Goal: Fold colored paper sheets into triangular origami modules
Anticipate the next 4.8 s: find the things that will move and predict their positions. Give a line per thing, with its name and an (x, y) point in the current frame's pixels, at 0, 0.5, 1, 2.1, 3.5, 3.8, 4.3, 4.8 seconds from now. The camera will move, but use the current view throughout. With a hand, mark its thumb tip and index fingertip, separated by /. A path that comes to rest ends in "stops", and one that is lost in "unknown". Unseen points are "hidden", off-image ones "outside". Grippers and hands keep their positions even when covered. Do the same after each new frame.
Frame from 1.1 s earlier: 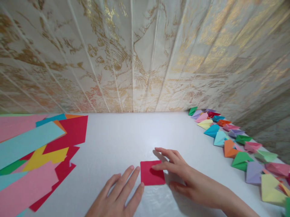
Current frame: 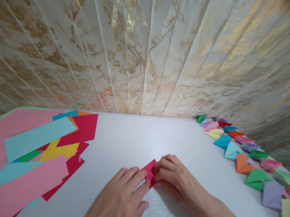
small red origami paper: (149, 172) (149, 170) (149, 169) (151, 168) (144, 168) (144, 168) stops
left hand: (148, 194)/(150, 186) (139, 200)/(144, 182) (142, 204)/(148, 183) (131, 205)/(146, 179) (137, 212)/(142, 184) (138, 213)/(142, 183) (142, 215)/(144, 183) (146, 216)/(147, 180)
right hand: (156, 179)/(153, 186) (151, 164)/(149, 168) (151, 164)/(150, 170) (166, 171)/(148, 158) (155, 172)/(153, 178) (152, 168)/(154, 175) stops

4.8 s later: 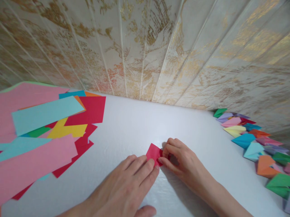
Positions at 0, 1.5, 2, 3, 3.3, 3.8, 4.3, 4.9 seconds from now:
small red origami paper: (154, 155) (157, 158) (158, 156) (159, 156) (157, 154) (155, 155) (166, 166) (158, 164)
left hand: (157, 205)/(158, 169) (153, 173)/(155, 167) (155, 156)/(151, 162) (152, 150)/(153, 157) (144, 169)/(158, 164) (142, 171)/(144, 154) (157, 177)/(157, 162) (149, 171)/(158, 164)
right hand: (161, 157)/(167, 163) (174, 168)/(157, 170) (166, 177)/(157, 177) (165, 178)/(158, 181) (166, 176)/(159, 181) (165, 175)/(158, 178) (180, 163)/(161, 162) (166, 170)/(158, 165)

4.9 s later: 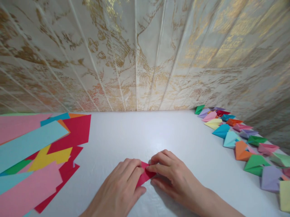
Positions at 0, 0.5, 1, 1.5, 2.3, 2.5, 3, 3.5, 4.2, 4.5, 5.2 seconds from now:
small red origami paper: (146, 173) (144, 171) (144, 171) (144, 171) (143, 174) (142, 175) (141, 174) (144, 176) (144, 177) (142, 178) (136, 189)
left hand: (139, 182)/(146, 173) (139, 176)/(147, 178) (141, 175)/(146, 178) (136, 176)/(144, 179) (134, 171)/(132, 177) (133, 172)/(132, 175) (131, 170)/(134, 170) (137, 171)/(144, 170) (136, 173)/(150, 165) (132, 174)/(147, 163) (128, 173)/(134, 178)
right hand: (153, 177)/(145, 174) (151, 176)/(145, 174) (150, 173)/(144, 178) (151, 174)/(148, 179) (147, 167)/(149, 170) (146, 167)/(149, 169) (148, 167)/(147, 168) (145, 168)/(144, 167) (164, 168)/(151, 159) (149, 179)/(147, 165) (141, 182)/(141, 177)

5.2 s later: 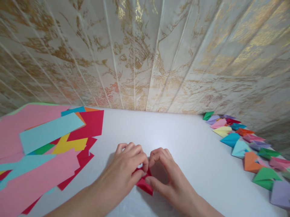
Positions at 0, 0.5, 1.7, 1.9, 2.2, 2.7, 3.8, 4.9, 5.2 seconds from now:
small red origami paper: (145, 181) (145, 186) (151, 167) (151, 166) (150, 163) (150, 165) (151, 165) (155, 167) (156, 165)
left hand: (138, 167)/(143, 172) (141, 180)/(155, 174) (143, 167)/(149, 168) (137, 168)/(146, 172) (143, 166)/(143, 173) (143, 163)/(142, 170) (144, 163)/(141, 168) (145, 167)/(147, 169) (148, 166)/(147, 169)
right hand: (149, 176)/(150, 171) (162, 164)/(156, 153) (157, 167)/(151, 167) (156, 167)/(153, 171) (154, 167)/(158, 174) (155, 166)/(160, 171) (155, 165)/(160, 167) (175, 172)/(164, 176) (172, 166)/(161, 164)

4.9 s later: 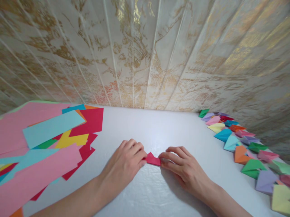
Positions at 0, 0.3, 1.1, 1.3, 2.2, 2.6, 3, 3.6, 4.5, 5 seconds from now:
small red origami paper: (152, 159) (153, 158) (153, 156) (152, 156) (144, 147) (146, 146) (146, 148) (149, 148) (149, 147) (146, 147)
left hand: (143, 159)/(144, 161) (146, 159)/(145, 161) (147, 158)/(146, 160) (147, 159)/(148, 160) (153, 155)/(150, 144) (150, 153)/(149, 133) (144, 152)/(147, 134) (145, 147)/(149, 141) (148, 146)/(146, 148) (148, 144)/(147, 153)
right hand: (170, 163)/(160, 167) (168, 158)/(158, 156) (155, 160)/(149, 160) (155, 160)/(148, 160) (146, 151)/(146, 144) (146, 151)/(146, 143) (150, 151)/(143, 146) (154, 148)/(143, 137) (150, 145)/(148, 145) (152, 145)/(148, 145)

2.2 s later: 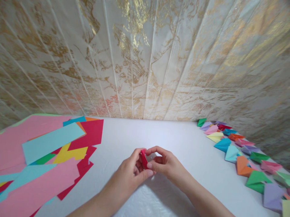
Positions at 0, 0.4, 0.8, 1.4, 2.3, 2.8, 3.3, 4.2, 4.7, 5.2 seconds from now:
small red origami paper: (144, 160) (145, 159) (146, 161) (149, 161) (148, 160) (145, 161) (146, 162) (149, 166) (145, 160) (145, 159)
left hand: (153, 169)/(150, 157) (150, 167)/(149, 145) (144, 165)/(147, 146) (144, 161)/(148, 153) (147, 160)/(145, 162) (147, 157)/(147, 167) (143, 160)/(143, 166) (147, 159)/(145, 170) (143, 156)/(142, 164) (142, 156)/(142, 164)
right hand: (145, 165)/(146, 157) (146, 165)/(146, 156) (150, 164)/(142, 159) (153, 162)/(142, 150) (150, 158)/(148, 158) (151, 159)/(147, 158) (149, 162)/(149, 165) (150, 157)/(151, 164) (149, 167)/(144, 166) (149, 166)/(144, 165)

